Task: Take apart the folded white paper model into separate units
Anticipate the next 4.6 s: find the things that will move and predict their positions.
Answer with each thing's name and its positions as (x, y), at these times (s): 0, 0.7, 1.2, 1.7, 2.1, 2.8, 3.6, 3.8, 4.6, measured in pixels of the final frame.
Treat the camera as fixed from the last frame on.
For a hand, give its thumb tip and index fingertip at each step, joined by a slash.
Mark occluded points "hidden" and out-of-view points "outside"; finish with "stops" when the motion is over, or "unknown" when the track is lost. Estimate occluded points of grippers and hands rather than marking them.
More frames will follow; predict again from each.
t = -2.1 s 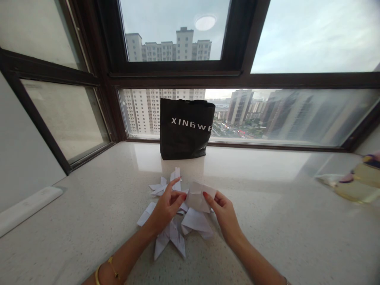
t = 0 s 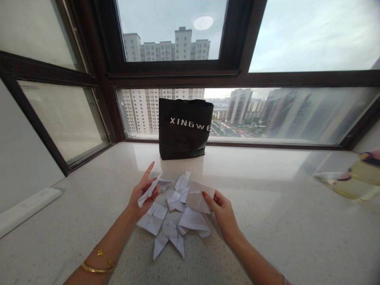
folded white paper square: (198, 196) (199, 195) (201, 194) (205, 192) (196, 200) (192, 206) (169, 175) (165, 175) (159, 172)
folded white paper triangle: (150, 190) (163, 182) (164, 184) (165, 201) (165, 216) stops
folded white paper triangle: hidden hidden hidden hidden hidden hidden (204, 184) (205, 194) (207, 197)
folded white paper triangle: (194, 221) (194, 221) (194, 221) (194, 221) (194, 221) (194, 221) (194, 221) (194, 221) (193, 231)
left hand: (156, 180)/(154, 164) (161, 179)/(160, 169) (157, 177)/(155, 178) unknown
right hand: (205, 194)/(200, 192) (206, 193)/(201, 194) (208, 192)/(205, 194) (212, 190)/(208, 190) (202, 195)/(198, 195) (196, 200)/(194, 203) (211, 193)/(205, 189) (206, 196)/(203, 185) (185, 223)/(182, 201)

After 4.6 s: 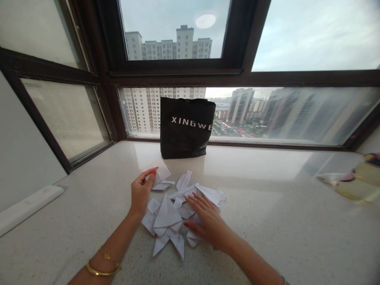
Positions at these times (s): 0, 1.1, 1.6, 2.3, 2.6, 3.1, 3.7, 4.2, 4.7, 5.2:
folded white paper square: (160, 171) (149, 169) (151, 172) (151, 173) (156, 175) (182, 207) (189, 199) (190, 194) (191, 199) (192, 201)
folded white paper square: (151, 216) (151, 216) (151, 216) (150, 213) (159, 209) (191, 206) (193, 204) stops
folded white paper triangle: (167, 214) (165, 213) (186, 194) (191, 206) stops
left hand: (156, 174)/(155, 170) (144, 171)/(146, 166) (148, 173)/(151, 168) (147, 172)/(149, 167) (154, 174)/(157, 168) (191, 206)/(196, 200) (190, 203)/(191, 188) (187, 200)/(185, 183) (187, 200)/(188, 190) (189, 206)/(193, 200)
right hand: (187, 222)/(184, 200) (169, 214)/(167, 198) (197, 198)/(191, 197) (153, 228)/(156, 203) (167, 205)/(166, 188) (196, 200)/(195, 181) (197, 198)/(198, 178) (198, 193)/(204, 179) (196, 193)/(199, 201) (196, 194)/(199, 202)

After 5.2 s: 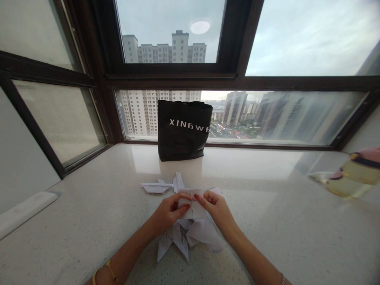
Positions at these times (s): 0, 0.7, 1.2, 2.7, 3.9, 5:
folded white paper square: (192, 203) (190, 200) (223, 173) (232, 176) stops
folded white paper square: (192, 204) (190, 201) (223, 173) (232, 176) stops
folded white paper triangle: (190, 208) (190, 208) (190, 208) (191, 206) (197, 202) (184, 192)
folded white paper triangle: (216, 192) (216, 192) (216, 192) (207, 195) (199, 199) (186, 192)
left hand: (189, 208)/(192, 202) (191, 205)/(192, 195) (177, 191)/(175, 180) (183, 208)/(182, 198) (188, 199)/(194, 207) (177, 188)/(179, 193)
right hand: (196, 196)/(199, 204) (196, 198)/(195, 202) (226, 171)/(228, 178) (209, 193)/(207, 190) (201, 199)/(200, 186) (208, 227)/(210, 220)

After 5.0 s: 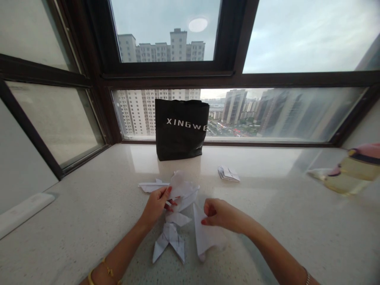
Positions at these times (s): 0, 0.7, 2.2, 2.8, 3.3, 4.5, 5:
folded white paper triangle: (181, 192) (188, 206) (188, 222) (184, 210) (180, 207) (180, 207) (191, 214)
folded white paper triangle: (183, 192) (187, 206) (189, 222) (184, 210) (180, 207) (180, 207) (191, 214)
folded white paper triangle: (206, 233) (198, 205) (189, 222) (184, 210) (180, 207) (180, 207) (191, 214)
left hand: (173, 187)/(177, 192) (184, 198)/(182, 219) (191, 206)/(198, 212) (179, 192)/(193, 215) (173, 187)/(191, 209) (187, 200)/(195, 207) (196, 214)/(203, 222)
right hand: (205, 226)/(207, 218) (197, 208)/(198, 211) (189, 212)/(188, 214) (189, 208)/(198, 196) (192, 204)/(194, 196) (195, 200)/(191, 200) (189, 206)/(189, 204)

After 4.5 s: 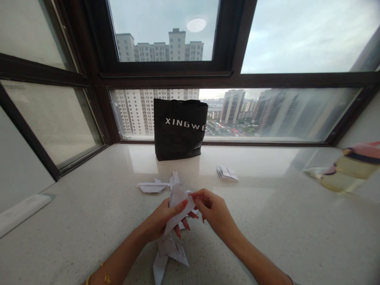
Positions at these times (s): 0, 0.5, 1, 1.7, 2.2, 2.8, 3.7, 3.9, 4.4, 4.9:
folded white paper triangle: (179, 207) (190, 214) (195, 218) (238, 187) stops
folded white paper triangle: (179, 207) (190, 214) (195, 218) (238, 187) stops
folded white paper triangle: (179, 207) (190, 214) (195, 218) (238, 187) stops
white paper boat: hidden hidden hidden (187, 207) (187, 207) (187, 202) (155, 178) (156, 177) (175, 193) (184, 202)
white paper boat: (175, 179) (175, 179) (175, 179) (175, 179) (175, 179) (175, 179) (173, 186) (175, 184) (186, 200) (187, 204)
left hand: (186, 200)/(194, 207) (195, 214)/(202, 222) (200, 234)/(203, 244) (188, 200)/(195, 209) (170, 183)/(177, 190) (178, 195)/(179, 196) (152, 178)/(153, 176) (152, 178)/(154, 177) (165, 184)/(173, 185) (179, 195)/(184, 193)
right hand: (194, 199)/(190, 200) (188, 206)/(188, 204) (194, 208)/(194, 214) (244, 185)/(247, 191) (240, 177)/(246, 172) (196, 201)/(201, 201) (179, 194)/(186, 186) (185, 193)/(188, 191) (204, 198)/(201, 194) (200, 202)/(196, 194)

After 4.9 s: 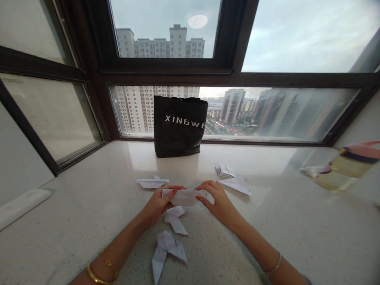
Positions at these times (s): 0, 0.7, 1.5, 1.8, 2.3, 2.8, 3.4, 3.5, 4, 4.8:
white paper boat: (183, 196) (186, 200) (187, 194) (189, 192) (190, 183) (186, 195) (186, 201) (185, 201) (189, 201) (232, 198)
white paper boat: (185, 197) (186, 200) (187, 194) (190, 192) (190, 184) (186, 195) (186, 201) (185, 201) (189, 201) (232, 198)
white paper boat: (152, 184) (152, 184) (156, 185) (159, 182) (163, 180) (182, 192) (186, 201) (185, 201) (189, 201) (232, 198)
small white paper dart: (157, 177) (157, 177) (157, 177) (157, 177) (157, 177) (157, 177) (157, 177) (157, 177) (157, 177) (146, 188)
left hand: (178, 191)/(183, 189) (183, 201)/(182, 202) (159, 191)/(154, 180) (156, 183)/(157, 181) (160, 176)/(160, 177) (183, 201)/(180, 195) (181, 202)/(180, 198) (179, 200)/(176, 203) (179, 202)/(176, 206) (147, 182)/(149, 178)
right hand: (198, 197)/(195, 190) (196, 198)/(193, 199) (201, 198)/(198, 200) (201, 196)/(198, 197) (194, 194)/(191, 194) (193, 200)/(191, 192) (193, 202)/(192, 202) (193, 200)/(192, 200) (192, 201)/(192, 202) (244, 198)/(248, 202)

